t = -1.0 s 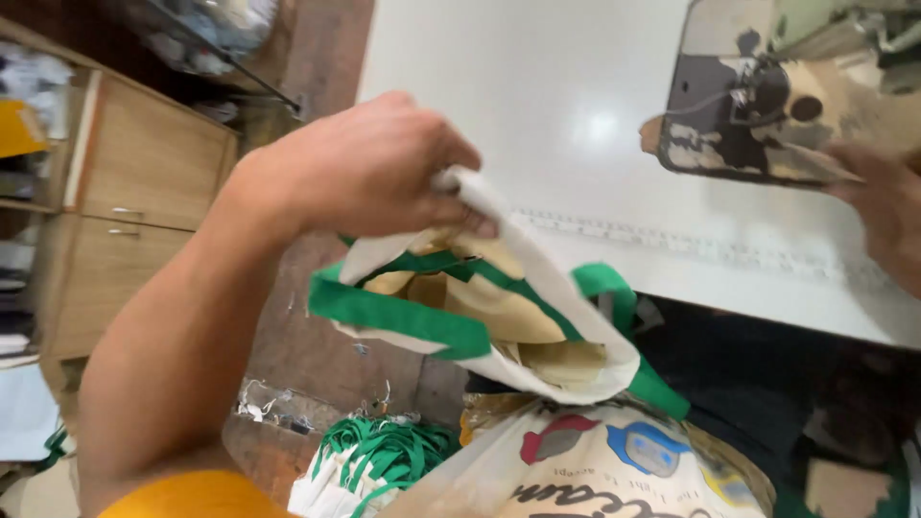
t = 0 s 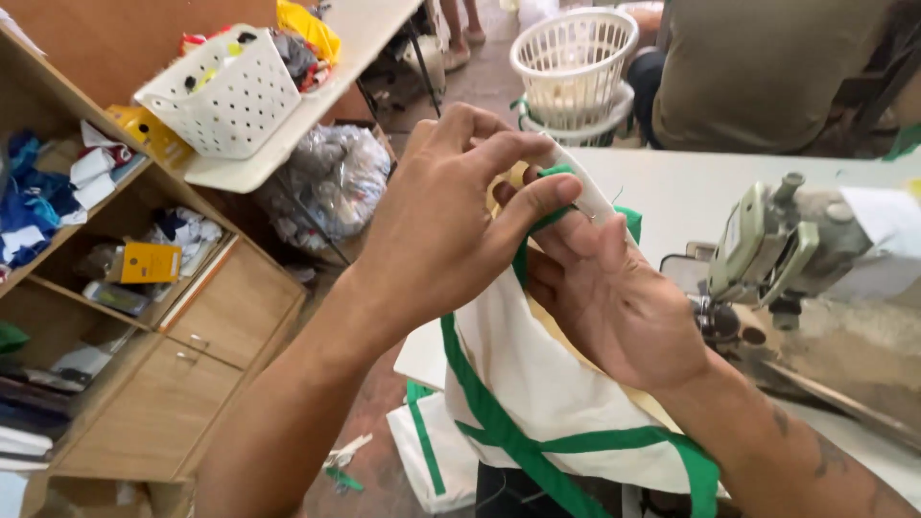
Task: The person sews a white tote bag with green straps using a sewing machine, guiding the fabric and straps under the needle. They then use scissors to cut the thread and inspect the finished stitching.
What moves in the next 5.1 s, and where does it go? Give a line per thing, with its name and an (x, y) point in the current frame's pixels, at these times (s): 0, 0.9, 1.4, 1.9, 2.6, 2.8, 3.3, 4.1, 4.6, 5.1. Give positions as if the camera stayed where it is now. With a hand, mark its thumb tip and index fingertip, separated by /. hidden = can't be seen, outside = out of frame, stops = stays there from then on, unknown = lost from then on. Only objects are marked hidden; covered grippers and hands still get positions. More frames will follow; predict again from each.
white tote bag with green straps: (554, 374) (564, 331) (515, 262) (566, 284) (525, 280) (519, 291) (536, 292) (532, 309) (531, 305) (525, 311)
left hand: (564, 186)/(553, 164) (501, 48)/(496, 64) (530, 10)/(518, 39) (626, 130)/(614, 139) (544, 306)/(530, 301) (598, 268)/(547, 274) (536, 340)/(536, 320) (610, 294)/(590, 295) (523, 366)/(532, 334) (522, 369)/(520, 345)
right hand: (617, 216)/(533, 218) (530, 128)/(536, 114) (540, 304)/(552, 304) (570, 311)/(582, 300) (553, 303)/(555, 300) (553, 317)/(553, 319) (563, 338)/(565, 341) (551, 376)/(559, 376) (553, 366)/(552, 364) (619, 304)/(637, 318)

